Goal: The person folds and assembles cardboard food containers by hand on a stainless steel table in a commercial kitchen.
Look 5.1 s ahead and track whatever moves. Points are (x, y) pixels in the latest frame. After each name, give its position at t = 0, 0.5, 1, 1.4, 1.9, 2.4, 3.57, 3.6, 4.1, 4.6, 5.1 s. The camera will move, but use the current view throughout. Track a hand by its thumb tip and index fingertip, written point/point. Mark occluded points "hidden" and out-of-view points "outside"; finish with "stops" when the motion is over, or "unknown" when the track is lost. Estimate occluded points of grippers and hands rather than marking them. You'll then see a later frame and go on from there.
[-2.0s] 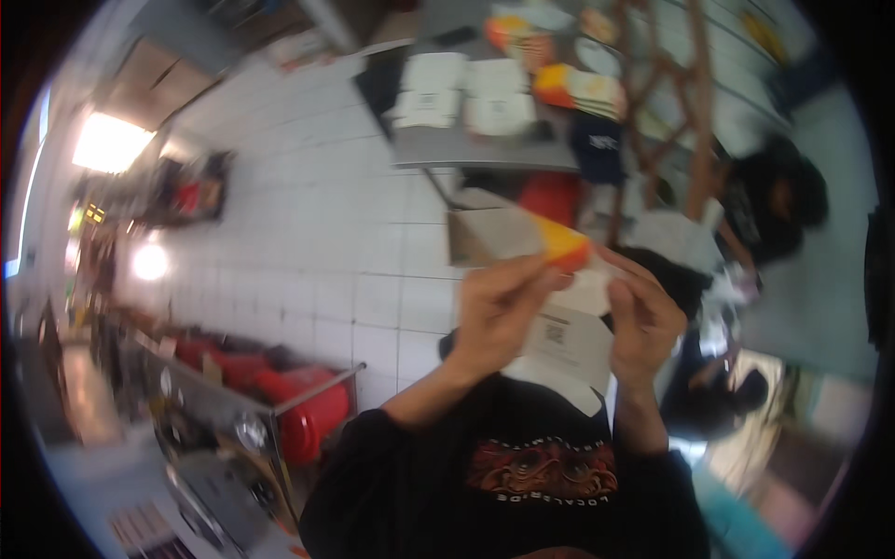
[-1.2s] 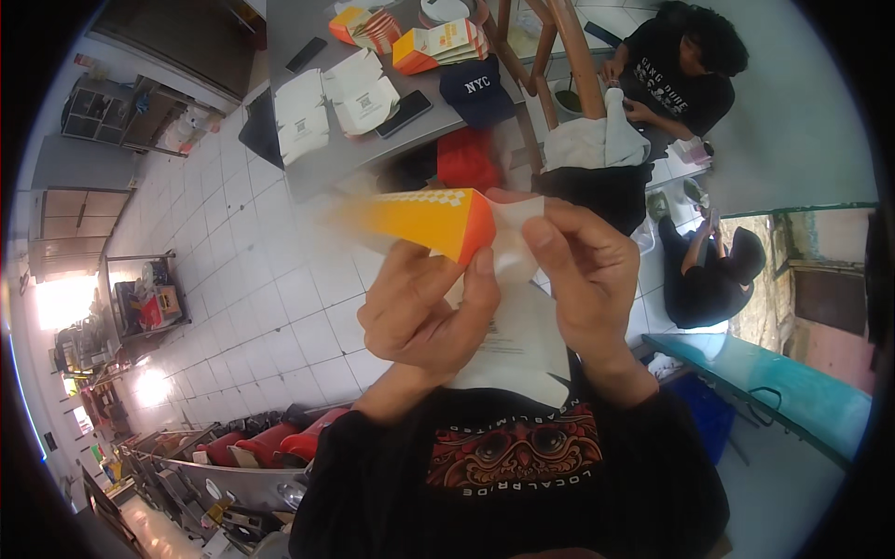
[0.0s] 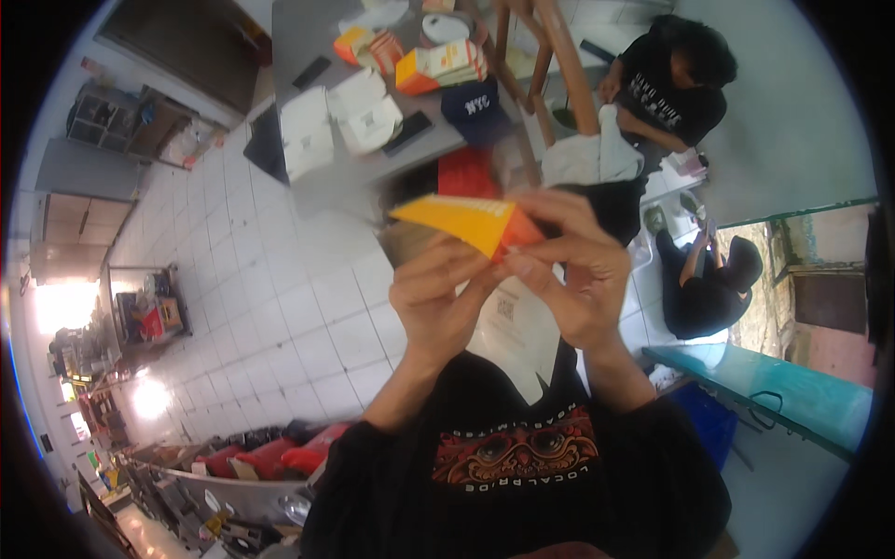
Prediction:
yellow, orange and green cardboard food box: (496, 273) (510, 295) (486, 237) (526, 246) (533, 176) (539, 189) (614, 194) (625, 192) (650, 183) (661, 209) (601, 202)
left hand: (503, 268)/(496, 252) (486, 252)/(479, 238) (485, 254)/(486, 238) (487, 203)/(443, 159) (495, 206)/(510, 189) (507, 234)/(525, 224) (552, 277)/(558, 236) (561, 280)/(568, 235) (602, 283)/(611, 237) (611, 291)/(621, 253) (555, 235)/(558, 205)
right hand: (515, 265)/(515, 245) (521, 251)/(523, 235) (503, 271)/(509, 254) (581, 226)/(591, 229) (570, 212)/(560, 224) (567, 215)/(557, 210) (580, 264)/(571, 233) (592, 262)/(581, 231) (646, 274)/(640, 232) (639, 287)/(646, 259) (572, 235)/(572, 220)

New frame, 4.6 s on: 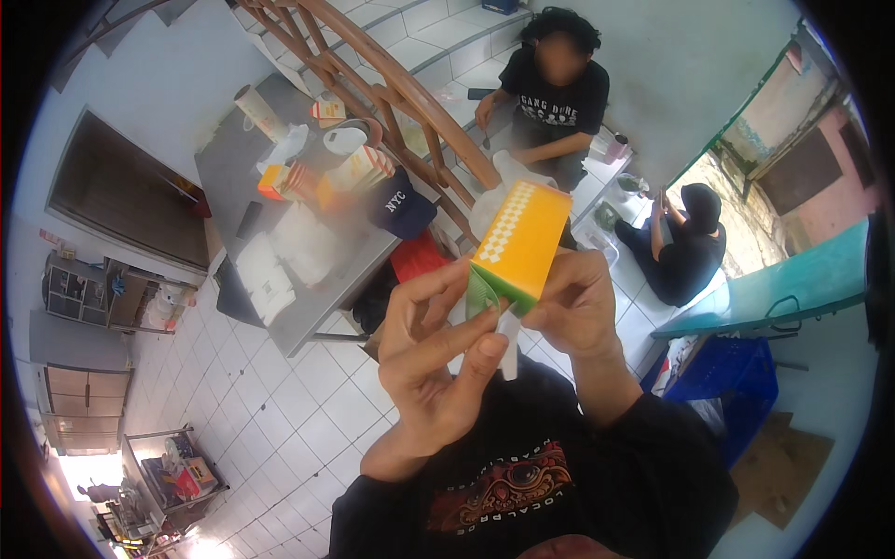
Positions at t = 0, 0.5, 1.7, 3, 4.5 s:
yellow, orange and green cardboard food box: (517, 252) (492, 260) (462, 282) (364, 373) (370, 423)
left hand: (502, 339)/(498, 305) (465, 305)/(457, 281) (483, 317)/(476, 310) (420, 339)/(397, 318) (436, 372)/(412, 342)
right hand: (529, 323)/(522, 299) (480, 298)/(474, 286) (491, 305)/(483, 294) (439, 326)/(435, 316) (451, 363)/(442, 352)

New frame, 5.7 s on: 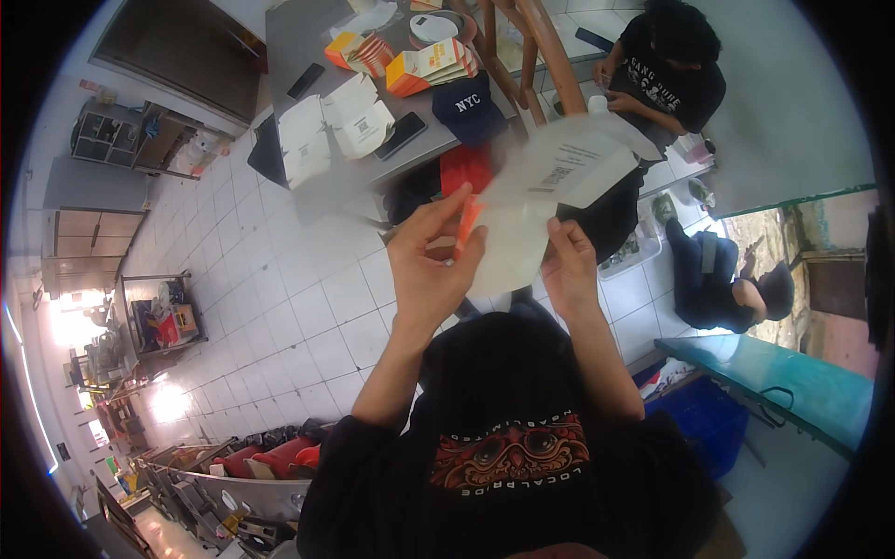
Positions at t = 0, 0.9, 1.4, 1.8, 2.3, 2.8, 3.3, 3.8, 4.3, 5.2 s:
yellow, orange and green cardboard food box: (538, 203) (505, 199) (529, 256) (532, 245) (542, 241) (559, 221) (579, 224) (538, 199) (514, 210) (462, 259)
left hand: (480, 232)/(469, 201) (484, 226)/(499, 212) (505, 249)/(502, 234) (498, 243)/(500, 226) (496, 259)/(504, 233) (527, 272)/(529, 242) (539, 261)/(540, 233) (507, 239)/(513, 222) (483, 245)/(477, 241) (464, 265)/(457, 253)
right hand: (553, 230)/(555, 232) (557, 230)/(541, 218) (538, 231)/(540, 219) (531, 241)/(528, 222) (536, 263)/(545, 241) (535, 260)/(545, 239) (550, 255)/(556, 232) (517, 250)/(519, 226) (504, 250)/(507, 240) (499, 277)/(500, 263)

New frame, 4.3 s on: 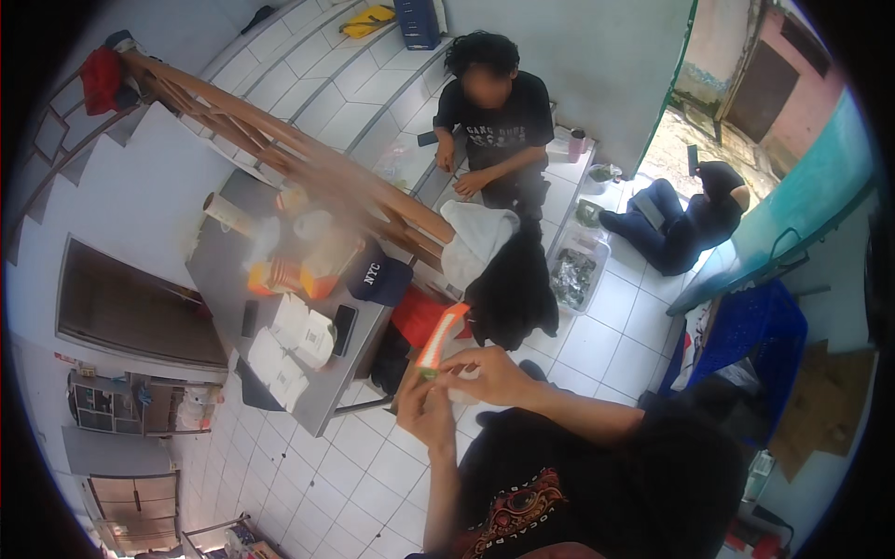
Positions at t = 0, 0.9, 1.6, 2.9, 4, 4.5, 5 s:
yellow, orange and green cardboard food box: (439, 344) (424, 404) (430, 411) (433, 401) (498, 318) (466, 330) (439, 370)
left hand: (439, 382)/(431, 382) (429, 407)/(420, 401) (434, 405)/(428, 397) (442, 409)/(436, 394) (505, 330)/(487, 313) (486, 339)/(481, 326) (462, 371)/(451, 359)
right hand: (449, 378)/(448, 369) (458, 400)/(449, 391) (457, 411)/(451, 398) (466, 402)/(458, 389) (527, 303)/(521, 289) (495, 330)/(487, 317) (481, 375)/(465, 357)

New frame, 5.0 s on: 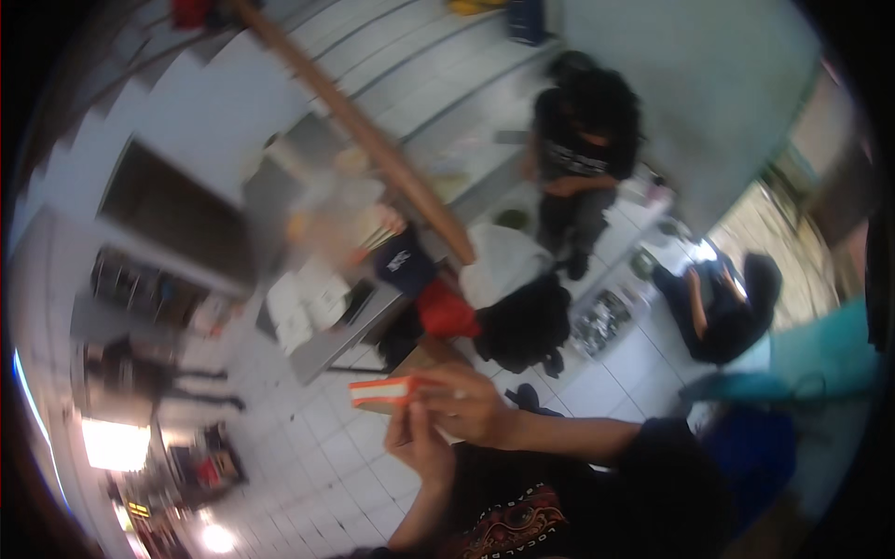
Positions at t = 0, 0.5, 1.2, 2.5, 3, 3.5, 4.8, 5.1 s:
yellow, orange and green cardboard food box: (394, 395) (466, 400) (444, 458) (478, 469) (483, 428) (370, 334) (368, 241) (366, 231)
left hand: (416, 403)/(412, 387) (443, 392)/(447, 384) (389, 416)/(407, 409) (413, 422)/(431, 408) (458, 443)/(487, 426) (384, 374)/(374, 335) (379, 262)/(373, 235) (370, 257)/(362, 236)
right hand: (428, 416)/(418, 396) (460, 408)/(467, 389) (453, 443)/(442, 408) (467, 411)/(468, 407) (528, 348)/(514, 357) (380, 281)/(383, 287) (383, 242)/(393, 214) (405, 290)/(418, 251)

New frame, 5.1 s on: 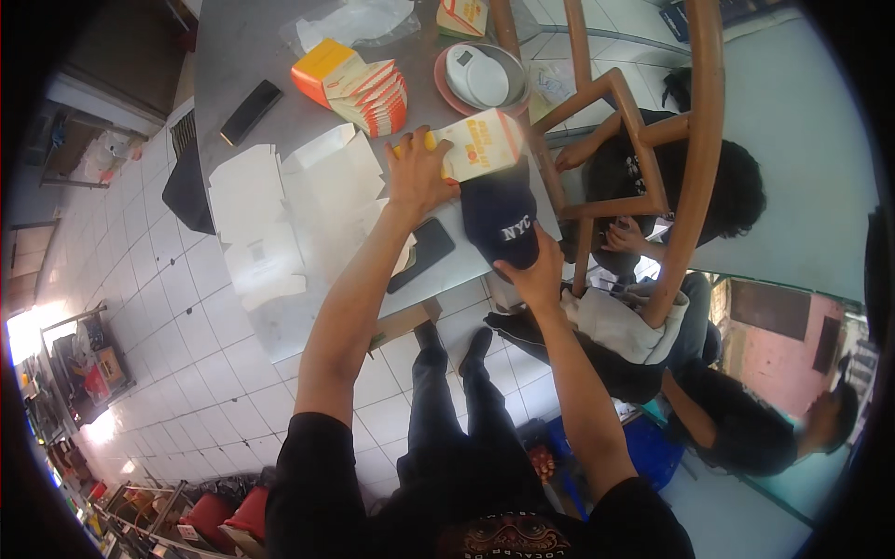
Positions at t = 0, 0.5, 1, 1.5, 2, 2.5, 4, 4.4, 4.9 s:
yellow, orange and green cardboard food box: (468, 148) (466, 153) (465, 146) (445, 147) stops
navy NYC baseball cap: (501, 218) (515, 240) (504, 212) stops
flat printed cardboard box blank: (343, 193) (343, 193) (343, 193) (347, 200) (333, 207) (333, 188) (576, 431) (637, 429) (663, 457)
left hand: (449, 187)/(448, 146) (448, 194)/(450, 156) (448, 192)/(448, 154) (386, 265)/(377, 238) (396, 261)/(386, 253) (364, 231)/(365, 236) (533, 494)/(559, 478) (610, 500)/(641, 494) (644, 525)/(657, 524)
right hand: (497, 265)/(539, 222) (478, 262)/(518, 266) (480, 236)/(504, 244) (519, 398)/(524, 396) (531, 429)/(528, 432) (507, 403)/(502, 405) (656, 471)/(659, 479) (659, 501)/(657, 486) (642, 511)/(665, 496)

